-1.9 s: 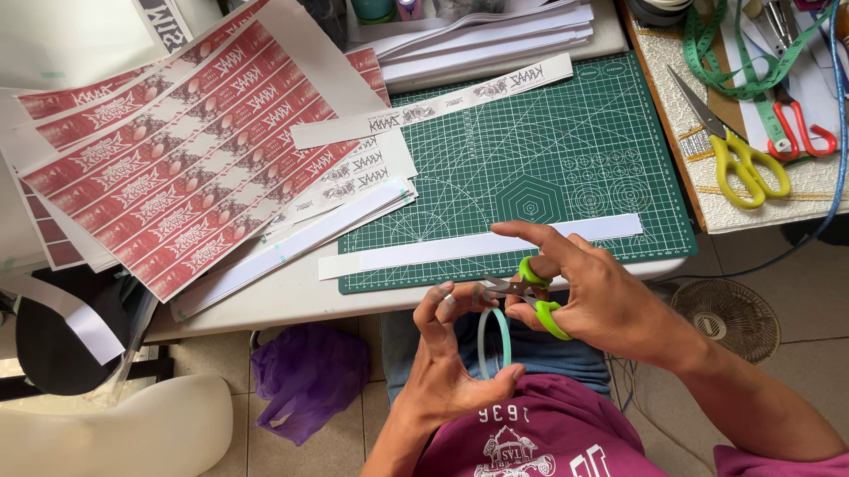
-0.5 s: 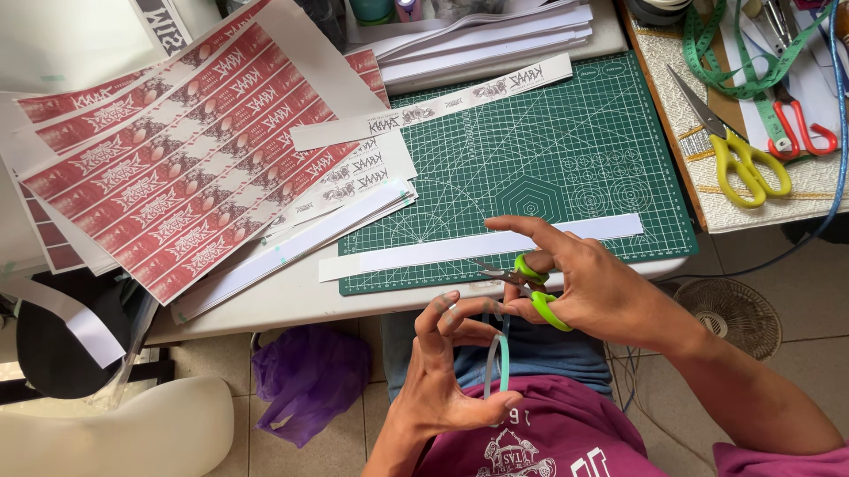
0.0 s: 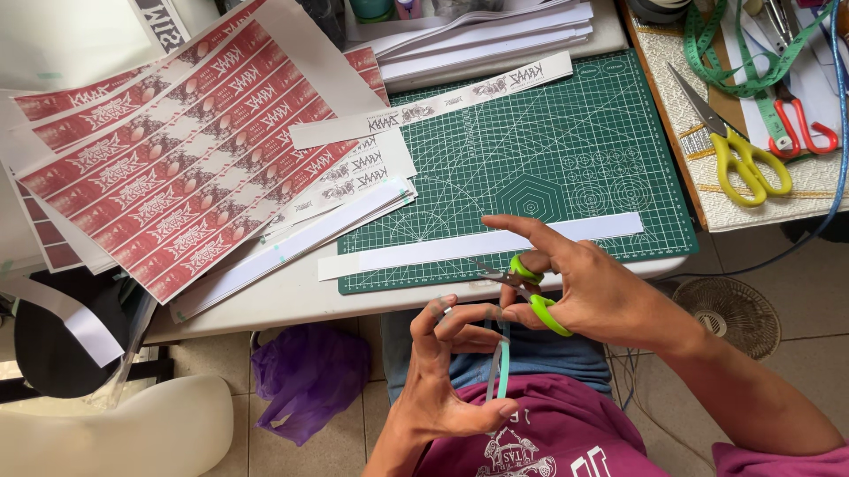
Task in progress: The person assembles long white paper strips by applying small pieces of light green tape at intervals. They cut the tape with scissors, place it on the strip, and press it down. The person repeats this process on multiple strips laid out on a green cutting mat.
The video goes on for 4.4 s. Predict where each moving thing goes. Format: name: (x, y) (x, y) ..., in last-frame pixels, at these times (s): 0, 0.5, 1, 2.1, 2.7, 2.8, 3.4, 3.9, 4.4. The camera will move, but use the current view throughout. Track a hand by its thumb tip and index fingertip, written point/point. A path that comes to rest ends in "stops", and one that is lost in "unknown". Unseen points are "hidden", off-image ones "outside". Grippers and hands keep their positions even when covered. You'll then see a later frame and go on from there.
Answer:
small green-handled scissors: (525, 288) (582, 323) (578, 351) (603, 243) (618, 136) stops
light green tape roll: (499, 371) (489, 368) (495, 371) (478, 347) (481, 288) (487, 278) (597, 89) (588, 89) (588, 89)
left hand: (516, 406)/(448, 296) (498, 404)/(429, 292) (505, 405)/(438, 293) (496, 379)/(419, 287) (505, 311)/(415, 250) (509, 298)/(418, 241) (482, 302)/(421, 242) (503, 298)/(463, 247) (508, 295)/(476, 249)
right hand: (508, 322)/(481, 218) (563, 366)/(532, 319) (574, 403)/(528, 354) (585, 256)/(595, 224) (537, 271)/(517, 253) (513, 318)/(498, 300) (593, 116)/(586, 105) (490, 213)/(484, 199) (497, 210)/(494, 186)

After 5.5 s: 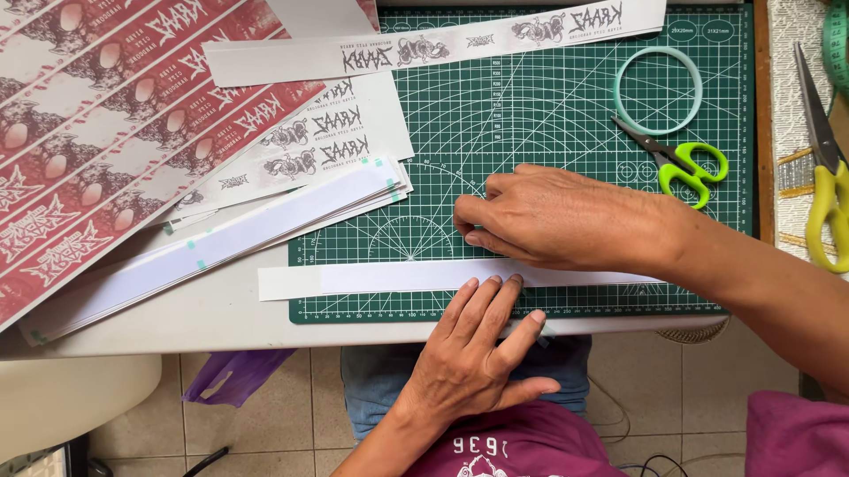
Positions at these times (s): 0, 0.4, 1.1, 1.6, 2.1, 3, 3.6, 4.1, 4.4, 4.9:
left hand: (559, 387)/(533, 312) (561, 387)/(534, 304) (566, 391)/(529, 299) (566, 394)/(529, 301) (567, 392)/(527, 300) (568, 395)/(527, 301) (560, 394)/(520, 304) (575, 463)/(538, 353) (589, 466)/(556, 369) (633, 448)/(613, 361)
right hand: (470, 245)/(473, 227) (469, 246)/(472, 229) (485, 246)/(492, 227) (517, 263)/(522, 228) (514, 258)/(513, 218) (535, 256)/(535, 218) (585, 318)/(581, 294) (591, 347)/(584, 320) (578, 349)/(586, 319) (696, 326)/(715, 301)

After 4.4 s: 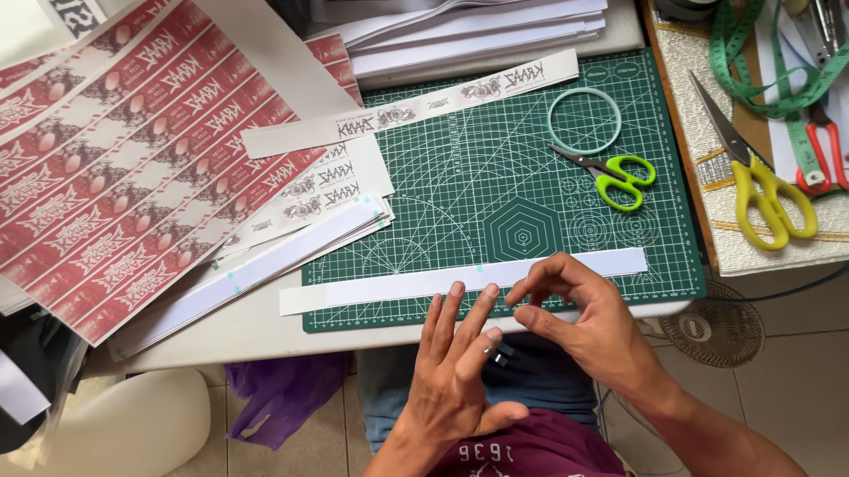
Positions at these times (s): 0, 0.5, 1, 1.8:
left hand: (531, 408)/(492, 325) (583, 402)/(559, 327) (680, 359)/(659, 281) (683, 348)/(657, 269)
right hand: (519, 313)/(524, 289) (629, 291)/(639, 265) (633, 206)/(634, 197) (630, 216)/(624, 206)

